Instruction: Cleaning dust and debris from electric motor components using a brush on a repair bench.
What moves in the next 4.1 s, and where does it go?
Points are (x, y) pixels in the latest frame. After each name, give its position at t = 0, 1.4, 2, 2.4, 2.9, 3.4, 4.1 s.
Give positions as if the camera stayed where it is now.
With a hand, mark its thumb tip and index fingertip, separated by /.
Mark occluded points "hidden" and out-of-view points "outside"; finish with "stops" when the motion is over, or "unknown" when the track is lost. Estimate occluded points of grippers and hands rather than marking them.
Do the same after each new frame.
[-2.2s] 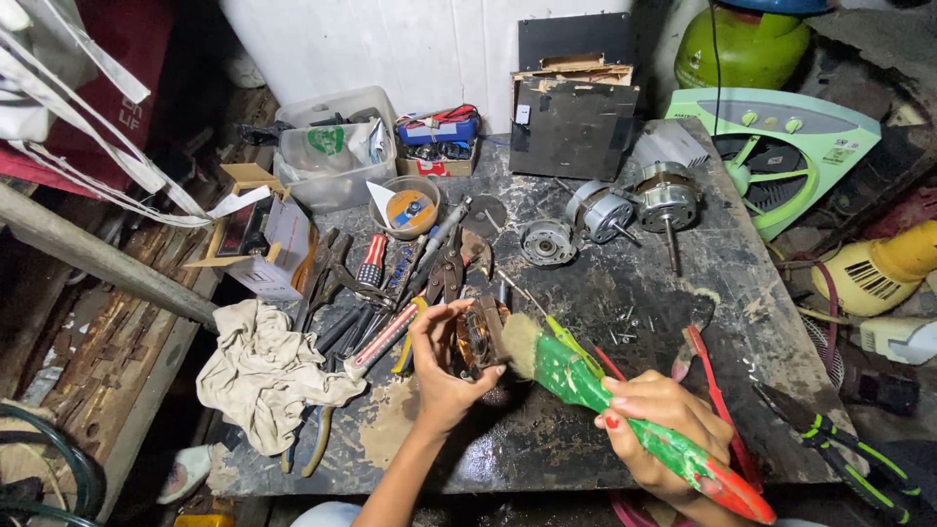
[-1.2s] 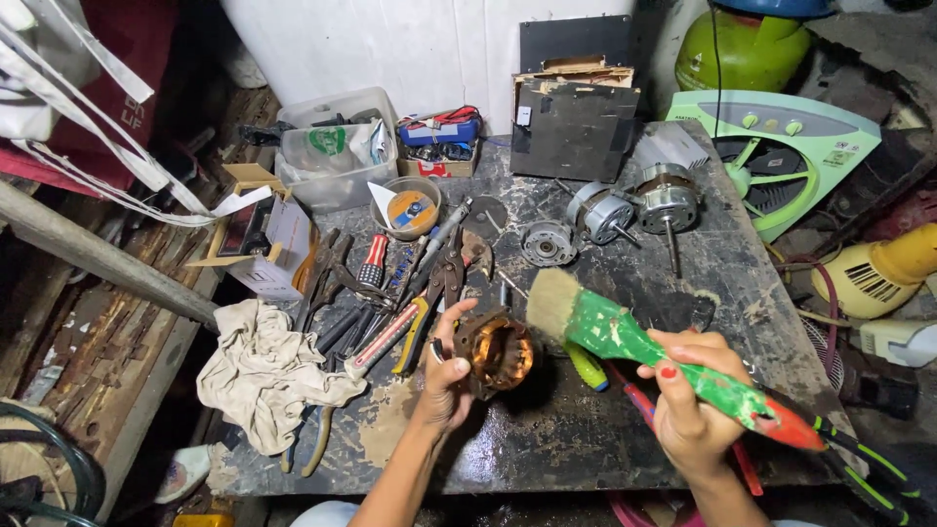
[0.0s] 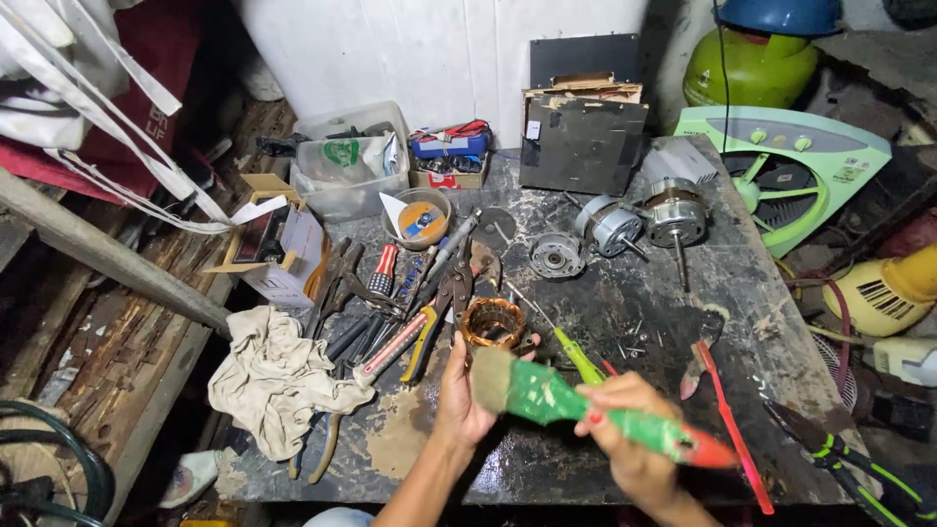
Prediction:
green paintbrush with red handle tip: (593, 410) (653, 363) (648, 417) (659, 385) (646, 423) (666, 431) (678, 378)
motor stator with copper windings: (493, 329) (492, 368) (479, 363) (482, 372) (480, 396) (475, 407) (511, 368)
left hand: (460, 337)/(506, 342) (465, 348)/(522, 336) (445, 353)/(509, 329) (451, 354)/(514, 328) (448, 372)/(521, 342) (446, 378)/(517, 343) (498, 370)/(494, 327)
right hand: (592, 414)/(592, 405) (671, 359)/(674, 363) (654, 414)/(656, 403) (672, 380)/(674, 375) (647, 435)/(651, 419) (681, 445)/(685, 431) (689, 382)/(690, 372)

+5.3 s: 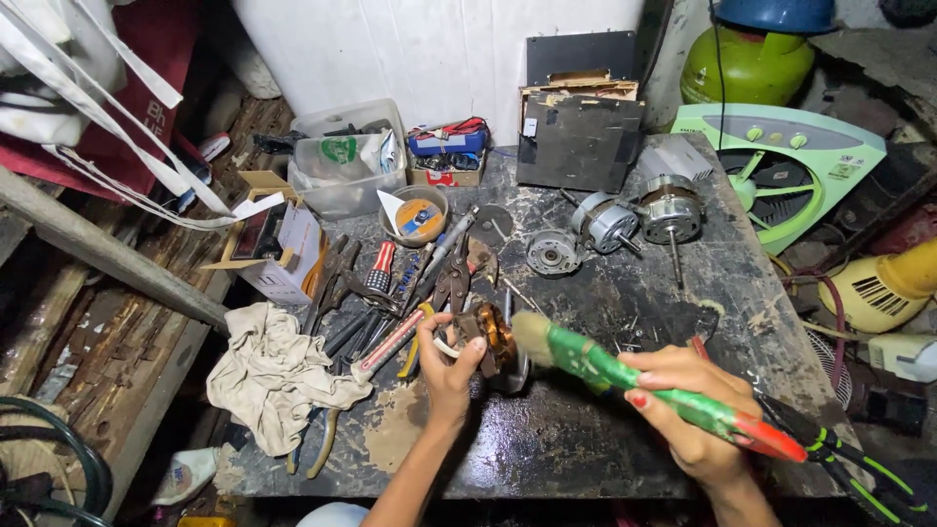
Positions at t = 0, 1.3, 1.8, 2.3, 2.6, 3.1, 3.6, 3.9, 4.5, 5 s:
green paintbrush with red handle tip: (638, 382) (564, 412) (608, 386) (624, 362) (625, 371) (618, 384) (636, 381) (644, 374) (633, 355) (636, 355)
motor stator with copper windings: (485, 340) (475, 331) (455, 325) (471, 337) (482, 349) (489, 352) (499, 361) (503, 354) (499, 346) (504, 345)
left hand: (479, 342)/(453, 320) (466, 338)/(448, 325) (411, 316)/(460, 306) (426, 322)/(476, 314) (440, 328)/(486, 321) (476, 344)/(486, 326) (495, 362)/(506, 328) (507, 369)/(501, 319) (536, 363)/(482, 308) (538, 366)/(483, 303)
right hand: (632, 393)/(633, 383) (586, 465)/(581, 440) (616, 398)/(610, 385) (632, 372)/(629, 360) (640, 382)/(633, 365) (628, 394)/(621, 379) (637, 385)/(628, 369) (647, 382)/(635, 363) (642, 367)/(634, 351) (645, 364)/(639, 349)

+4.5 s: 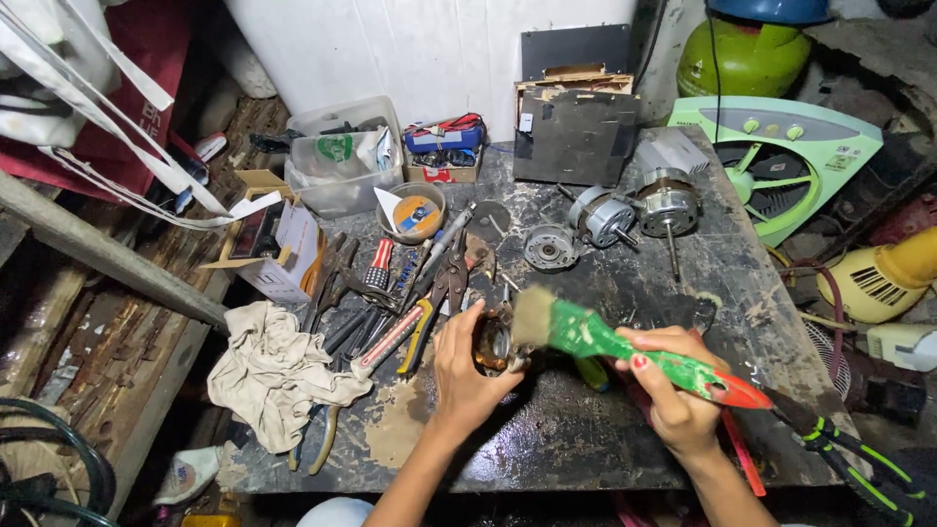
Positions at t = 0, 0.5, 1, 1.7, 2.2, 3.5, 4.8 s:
green paintbrush with red handle tip: (630, 348) (632, 348) (642, 338) (641, 337) (595, 365) (607, 363) (623, 348)
left hand: (533, 358)/(479, 304) (536, 361)/(481, 299) (533, 361)/(482, 300) (525, 378)/(476, 298) (530, 373)/(484, 308) (536, 373)/(485, 313) (516, 373)/(482, 313)
right hand: (638, 359)/(631, 344) (641, 356)/(636, 342) (655, 343)/(650, 328) (651, 348)/(647, 332) (596, 377)/(595, 364) (606, 374)/(604, 361) (630, 356)/(622, 344)

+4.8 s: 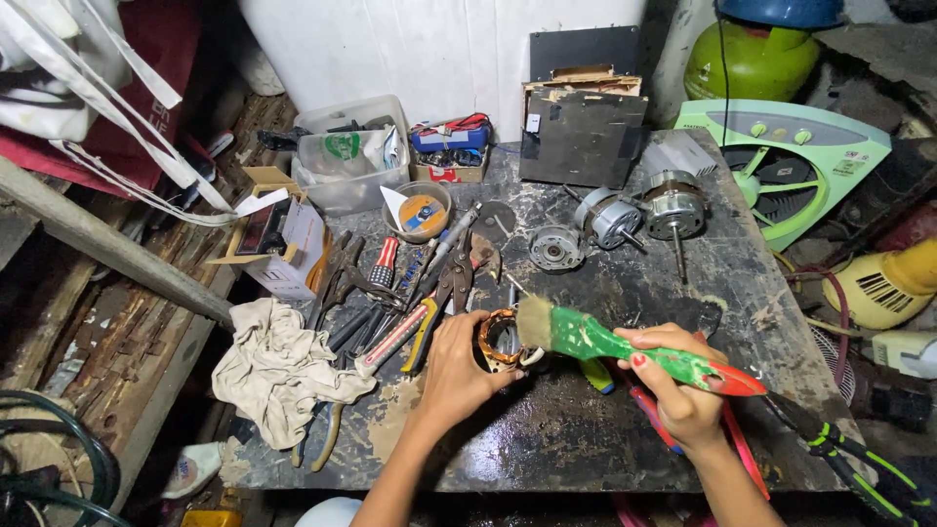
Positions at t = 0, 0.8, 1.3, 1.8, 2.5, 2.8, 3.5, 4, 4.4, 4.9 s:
green paintbrush with red handle tip: (630, 348) (666, 333) (665, 334) (636, 360) (658, 350) (656, 350) (568, 416) (630, 382) (662, 364) (632, 386)
motor stator with copper windings: (502, 341) (500, 329) (492, 317) (489, 323) (490, 325) (486, 321) (488, 318) (473, 314) (498, 329) (515, 354)
left hand: (520, 372)/(487, 312) (516, 351)/(467, 318) (488, 345)/(468, 305) (470, 338)/(475, 317) (459, 344)/(495, 311) (456, 340)/(490, 309) (454, 345)/(493, 328) (437, 339)/(494, 310) (487, 357)/(479, 315) (516, 387)/(509, 325)
right hand: (637, 357)/(629, 345) (678, 345)/(679, 331) (684, 358)/(692, 340) (655, 386)/(647, 374) (680, 365)/(677, 351) (681, 364)/(679, 349) (587, 448)/(577, 434) (636, 398)/(633, 388) (679, 384)/(678, 371) (646, 405)/(642, 395)

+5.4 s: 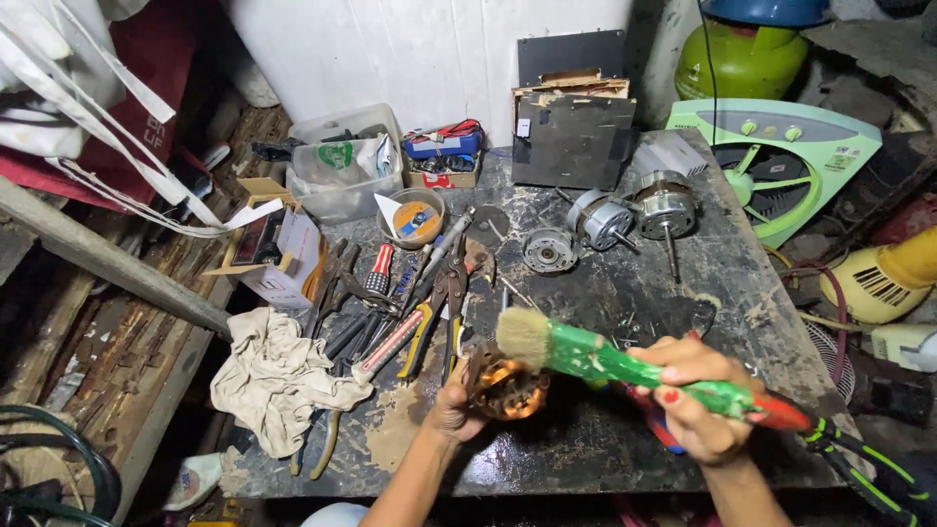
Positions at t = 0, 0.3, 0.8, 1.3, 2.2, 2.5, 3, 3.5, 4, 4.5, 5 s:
green paintbrush with red handle tip: (641, 373) (679, 354) (658, 355) (725, 338) (683, 327) (653, 326) (661, 324) (650, 319) (645, 321) (628, 331) (639, 337)
motor stator with copper windings: (507, 385) (492, 389) (471, 363) (522, 423) (555, 417) stops
motor rotor with shaft and metal end cap: (522, 367) (522, 367) (522, 367) (522, 367) (529, 357) (523, 346) (497, 328) (509, 317) (527, 323) (518, 329) (514, 329)
left hand: (469, 393)/(514, 349) (454, 389)/(500, 338) (417, 379)/(466, 315) (540, 461)/(512, 380) (529, 380)/(497, 345) (520, 365)/(496, 332) (484, 331)/(468, 326) (472, 314)/(476, 324) (493, 318)/(501, 321) (501, 330)/(505, 333) (496, 327)/(499, 333)
right hand: (665, 395)/(662, 380) (718, 375)/(716, 367) (682, 366)/(681, 359) (760, 343)/(762, 338) (703, 320)/(700, 318) (669, 318)/(663, 315) (682, 317)/(676, 313) (677, 324)/(674, 313) (677, 325)/(670, 315) (653, 336)/(649, 328) (675, 333)/(667, 326)

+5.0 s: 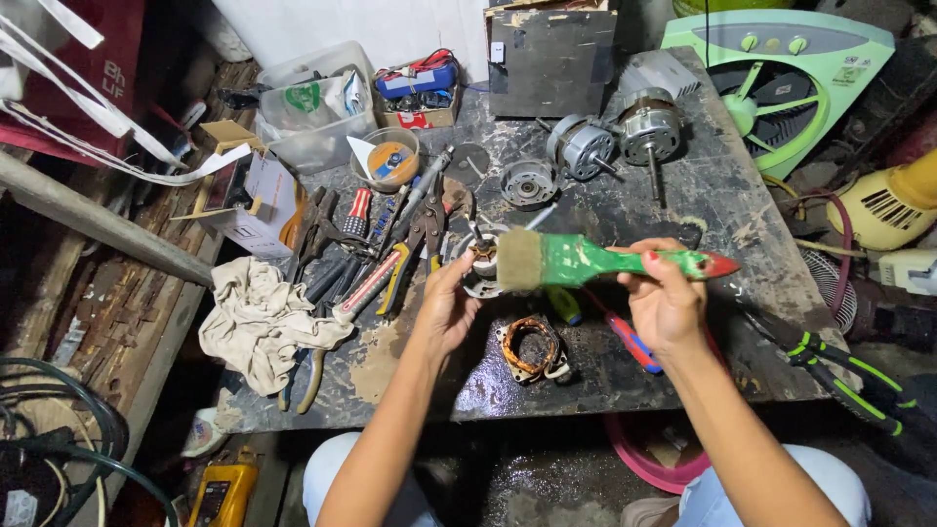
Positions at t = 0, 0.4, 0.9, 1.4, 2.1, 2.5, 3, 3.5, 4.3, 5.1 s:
green paintbrush with red handle tip: (612, 262) (617, 247) (621, 254) (617, 250) (631, 242) (625, 256) (622, 272) (617, 277) (638, 255) (624, 271)
motor rotor with shaft and metal end cap: (486, 262) (493, 261) (499, 250) (515, 255) (513, 254) (505, 253) (494, 250) (497, 253) (511, 278) (496, 269)
left hand: (470, 263)/(476, 271) (469, 261)/(478, 268) (485, 264)/(483, 257) (497, 273)/(494, 258) (489, 276)/(489, 261) (483, 273)/(483, 258) (487, 273)/(478, 251) (492, 279)/(472, 251) (483, 297)/(489, 260) (482, 292)/(490, 270)
right hand: (647, 254)/(640, 249) (638, 250)/(637, 243) (648, 248)/(645, 245) (638, 250)/(636, 245) (660, 245)/(656, 240) (654, 253)/(646, 252) (655, 260)/(645, 260) (626, 283)/(623, 281) (658, 252)/(659, 246) (647, 269)/(642, 267)

